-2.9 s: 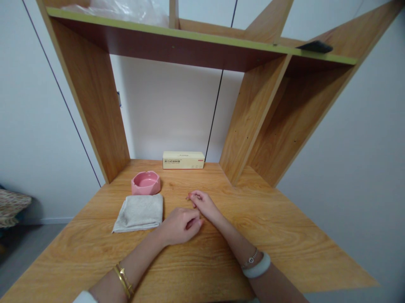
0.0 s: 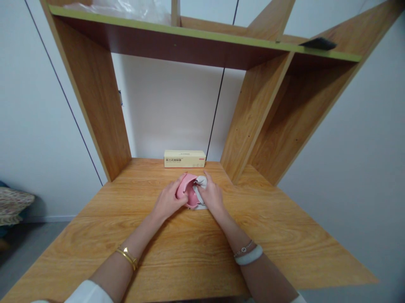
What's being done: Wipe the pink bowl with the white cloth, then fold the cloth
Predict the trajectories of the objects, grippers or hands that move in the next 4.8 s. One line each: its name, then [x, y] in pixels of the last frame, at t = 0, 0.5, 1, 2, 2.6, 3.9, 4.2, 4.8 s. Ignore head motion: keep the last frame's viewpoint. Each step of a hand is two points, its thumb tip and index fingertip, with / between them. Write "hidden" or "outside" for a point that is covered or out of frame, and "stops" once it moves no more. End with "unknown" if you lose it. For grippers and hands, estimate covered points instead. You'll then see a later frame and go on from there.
pink faceted bowl: [189, 191] [188, 191] [190, 192] [190, 190] [188, 184] [192, 181] [191, 180] [187, 180]
left hand: [184, 195]/[185, 173] [185, 196]/[186, 174] [187, 197]/[188, 176] [189, 201]/[183, 175] [188, 197]/[183, 172] [189, 195]/[177, 169] stops

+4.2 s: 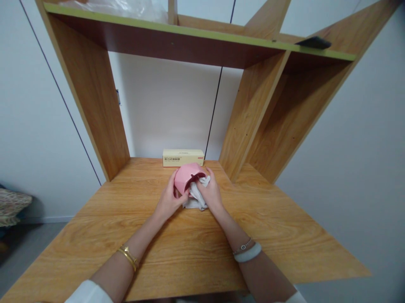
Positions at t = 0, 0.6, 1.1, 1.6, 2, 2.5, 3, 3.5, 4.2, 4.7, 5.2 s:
pink faceted bowl: [189, 178] [185, 179] [184, 180] [182, 184] [189, 182] [187, 181] [188, 180] [187, 185] [153, 173] [174, 175] [212, 183]
white cloth: [197, 195] [195, 193] [196, 191] [196, 188] [200, 193] [200, 192] [199, 193] [201, 192] [189, 205] [182, 222] [182, 222]
left hand: [188, 192]/[178, 171] [184, 190]/[176, 171] [184, 190]/[176, 173] [182, 192]/[177, 175] [188, 194]/[179, 171] [188, 194]/[181, 173] [190, 194]/[175, 168] [187, 195]/[181, 173] [149, 176]/[149, 180] [168, 177]/[163, 174] [171, 177]/[176, 190]
right hand: [197, 180]/[204, 168] [197, 180]/[206, 166] [203, 176]/[210, 166] [196, 184]/[206, 166] [199, 180]/[205, 168] [200, 181]/[209, 166] [200, 181]/[204, 170] [200, 181]/[209, 164] [191, 198]/[192, 197] [184, 177]/[186, 170] [222, 182]/[218, 187]

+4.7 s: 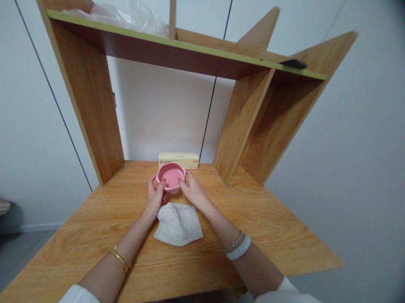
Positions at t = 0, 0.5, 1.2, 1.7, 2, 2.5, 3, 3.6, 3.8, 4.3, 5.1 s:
pink faceted bowl: [171, 178] [207, 185] stops
white cloth: [178, 224] [178, 224] [179, 218] [197, 219] [207, 221] [210, 224] [193, 222] [190, 222] [190, 222] [216, 211] [221, 208]
left hand: [165, 180]/[160, 177] [168, 180]/[173, 192] [170, 188]/[169, 203] [174, 186]/[177, 200] [184, 196]/[183, 210] [187, 202]/[184, 213] [180, 191]/[182, 207] [180, 192]/[174, 203] [184, 201]/[176, 207] [180, 195]/[175, 206] [170, 185]/[167, 196]
right hand: [181, 180]/[183, 173] [216, 184]/[213, 189] [166, 241]/[165, 236] [217, 212]/[220, 208] [243, 222]/[248, 220] [249, 225]/[250, 210] [198, 203]/[201, 182] [201, 206]/[201, 194] [199, 213]/[202, 199] [222, 203]/[228, 188] [177, 197]/[175, 197]

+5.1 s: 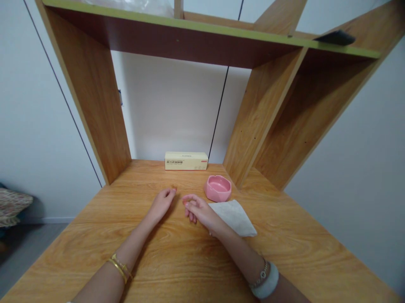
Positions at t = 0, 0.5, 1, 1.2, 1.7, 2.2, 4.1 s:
pink faceted bowl: [218, 189] [218, 189] [218, 189] [218, 189] [218, 189] [218, 189] [150, 187]
left hand: [176, 188]/[173, 200] [175, 193]/[175, 193] [183, 198]/[182, 194] [183, 199]/[181, 196] [183, 200]/[179, 200] [183, 199]/[180, 198] [213, 250]/[218, 250]
right hand: [183, 202]/[182, 202] [188, 197]/[185, 199] [189, 196]/[186, 202] [190, 196]/[186, 202] [188, 197]/[185, 204] [185, 200]/[181, 208] [155, 183]/[156, 181]

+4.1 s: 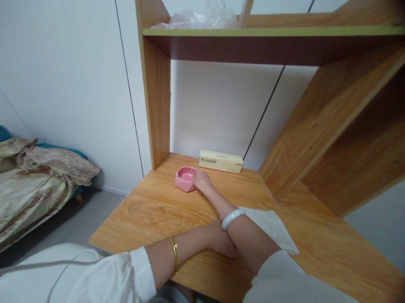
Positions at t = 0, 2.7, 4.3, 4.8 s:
white cloth: [271, 229] [208, 202] [204, 207] [201, 209]
left hand: [245, 250]/[252, 251] [255, 271]/[246, 271] [251, 278]/[248, 275] [251, 276]/[244, 277]
right hand: [191, 176]/[191, 174] [223, 200]/[224, 196] [207, 195]/[209, 196] [204, 202]/[207, 201]

